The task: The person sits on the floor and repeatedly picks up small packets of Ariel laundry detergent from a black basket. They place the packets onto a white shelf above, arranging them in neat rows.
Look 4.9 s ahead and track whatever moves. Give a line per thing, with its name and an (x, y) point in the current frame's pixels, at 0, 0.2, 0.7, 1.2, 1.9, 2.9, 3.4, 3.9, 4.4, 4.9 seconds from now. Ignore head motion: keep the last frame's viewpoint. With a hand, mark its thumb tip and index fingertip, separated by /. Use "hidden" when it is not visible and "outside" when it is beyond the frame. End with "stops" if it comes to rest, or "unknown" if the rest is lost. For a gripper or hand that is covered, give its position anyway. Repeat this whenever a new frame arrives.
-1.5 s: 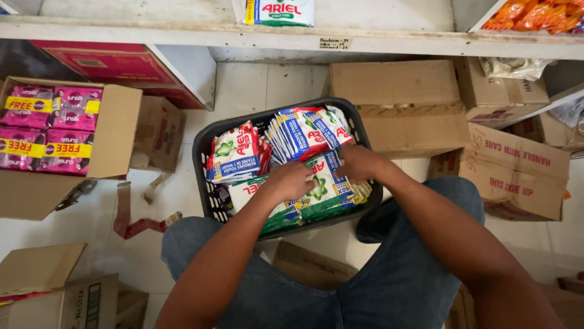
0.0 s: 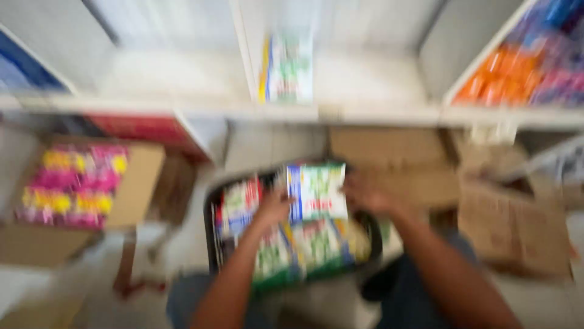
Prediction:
green and white Ariel packet: (316, 192) (314, 166) (292, 77) (287, 71) stops
green and white Ariel packet: (321, 243) (321, 243) (321, 243) (321, 243) (321, 243) (321, 243) (323, 232) (324, 206) (313, 202) (313, 171)
left hand: (295, 200)/(293, 196) (291, 167)/(286, 172) (273, 78)/(271, 73) (277, 82)/(278, 82) (278, 89)/(281, 82) (285, 169)/(283, 161) (321, 226)/(316, 218) (325, 206)/(326, 187) (299, 194)/(299, 192) (289, 174)/(288, 169)
right hand: (341, 194)/(338, 194) (338, 161)/(334, 164) (313, 73)/(322, 67) (311, 68)/(309, 69) (298, 100)/(302, 72) (324, 128)/(322, 125) (332, 218)/(335, 203) (333, 214)/(323, 201) (332, 190)/(332, 189) (332, 172)/(328, 167)

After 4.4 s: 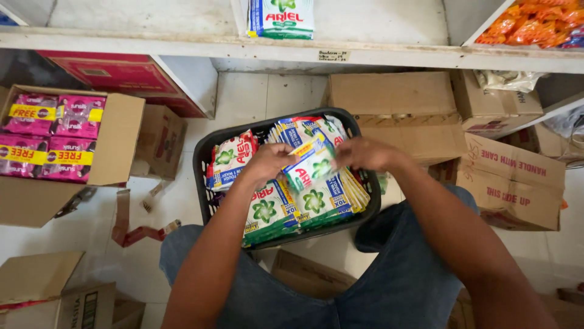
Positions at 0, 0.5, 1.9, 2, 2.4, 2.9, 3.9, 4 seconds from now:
green and white Ariel packet: (311, 164) (312, 131) outside outside outside outside stops
left hand: (298, 158)/(298, 155) (286, 135)/(286, 130) outside outside outside (286, 118)/(285, 115) (276, 196)/(276, 184) (272, 187)/(273, 179)
right hand: (333, 154)/(334, 153) (335, 134)/(330, 128) outside outside outside (316, 100)/(313, 96) (303, 192)/(309, 190) (301, 192)/(303, 187)

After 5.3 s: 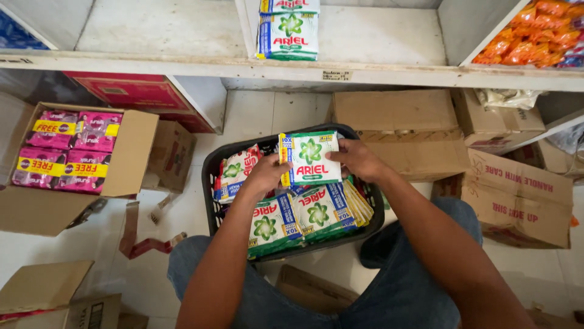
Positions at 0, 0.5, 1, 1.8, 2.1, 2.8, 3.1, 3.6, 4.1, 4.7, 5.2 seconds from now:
green and white Ariel packet: (310, 158) (312, 99) outside outside outside outside stops
green and white Ariel packet: (268, 225) (268, 225) (268, 225) (268, 225) (268, 225) (268, 225) (268, 225) (269, 224) (284, 194) (304, 171) (311, 175)
left hand: (292, 164)/(294, 166) (286, 107)/(271, 88) outside outside/(269, 2) (268, 3)/(269, 8) (276, 106)/(276, 100) (281, 192)/(278, 191) (284, 201)/(283, 190) (285, 163)/(284, 165) (288, 162)/(290, 163) (289, 169)/(291, 174)
right hand: (327, 156)/(323, 154) (332, 92)/(332, 94) outside outside outside (309, 77)/(309, 77) (292, 197)/(292, 194) (295, 216)/(299, 207) (303, 196)/(305, 195) (316, 166)/(316, 165) (328, 168)/(329, 167)

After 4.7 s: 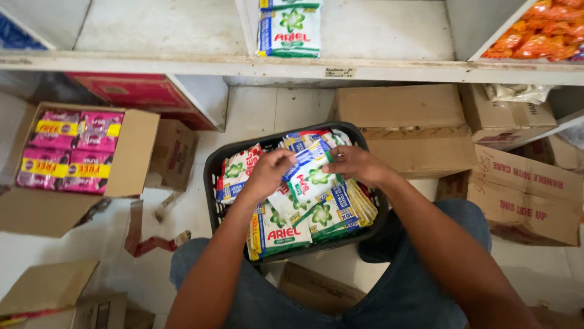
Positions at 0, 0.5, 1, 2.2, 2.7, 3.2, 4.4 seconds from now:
green and white Ariel packet: (311, 172) (318, 175) (312, 151) (279, 21) (278, 29) (283, 13) (268, 10)
green and white Ariel packet: (294, 206) (294, 206) (294, 206) (294, 206) (294, 206) (294, 206) (294, 186)
left hand: (295, 164)/(297, 165) (297, 171)/(298, 176) (289, 166)/(292, 159) (251, 36)/(248, 39) (262, 66)/(271, 39) (265, 42)/(272, 19) (279, 157)/(276, 146)
right hand: (324, 169)/(324, 167) (336, 170)/(337, 169) (337, 154)/(332, 142) (305, 11)/(315, 15) (307, 65)/(313, 38) (302, 41)/(306, 18) (274, 50)/(269, 11)

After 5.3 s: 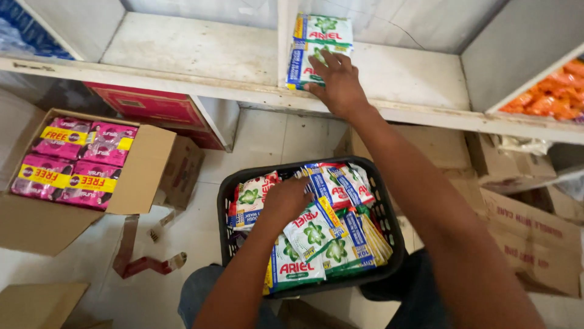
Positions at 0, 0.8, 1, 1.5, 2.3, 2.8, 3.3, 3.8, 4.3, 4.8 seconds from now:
green and white Ariel packet: (315, 66) (326, 71) stops
green and white Ariel packet: (313, 228) (323, 225) (344, 228) (329, 193) (339, 51) (324, 28) (323, 26) (318, 25) stops
left hand: (312, 199)/(307, 185) (324, 214)/(319, 215) (339, 229)/(337, 220) (312, 196)/(314, 193) (324, 46)/(323, 43) (311, 29)/(306, 25) (310, 29)/(307, 33) (297, 138)/(293, 137) (296, 212)/(296, 206) (311, 248)/(306, 235)
right hand: (307, 90)/(311, 62) (346, 221)/(345, 213) (344, 211)/(340, 200) (347, 194)/(340, 189) (352, 51)/(361, 45) (334, 27)/(347, 18) (340, 24)/(347, 21) (347, 96)/(346, 91) (328, 229)/(326, 225) (328, 249)/(327, 240)

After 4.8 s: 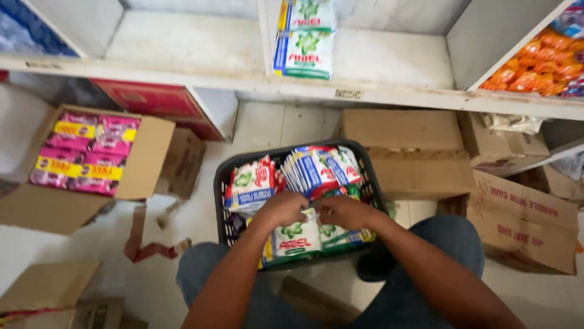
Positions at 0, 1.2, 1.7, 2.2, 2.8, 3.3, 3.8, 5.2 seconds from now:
green and white Ariel packet: (293, 235) (313, 142) (307, 40) (302, 37) stops
green and white Ariel packet: (336, 229) (336, 229) (336, 229) (336, 229) (336, 229) (336, 229) (328, 212) (320, 186)
left hand: (303, 222)/(299, 210) (293, 151)/(290, 145) (288, 33)/(285, 22) (290, 53)/(290, 49) (310, 144)/(309, 124) (295, 201)/(294, 197) (293, 216)/(289, 204) (314, 182)/(311, 174)
right hand: (319, 221)/(318, 213) (337, 140)/(334, 138) (327, 45)/(333, 45) (324, 38)/(333, 36) (337, 134)/(334, 133) (327, 195)/(324, 194) (319, 199)/(320, 196) (329, 175)/(327, 169)

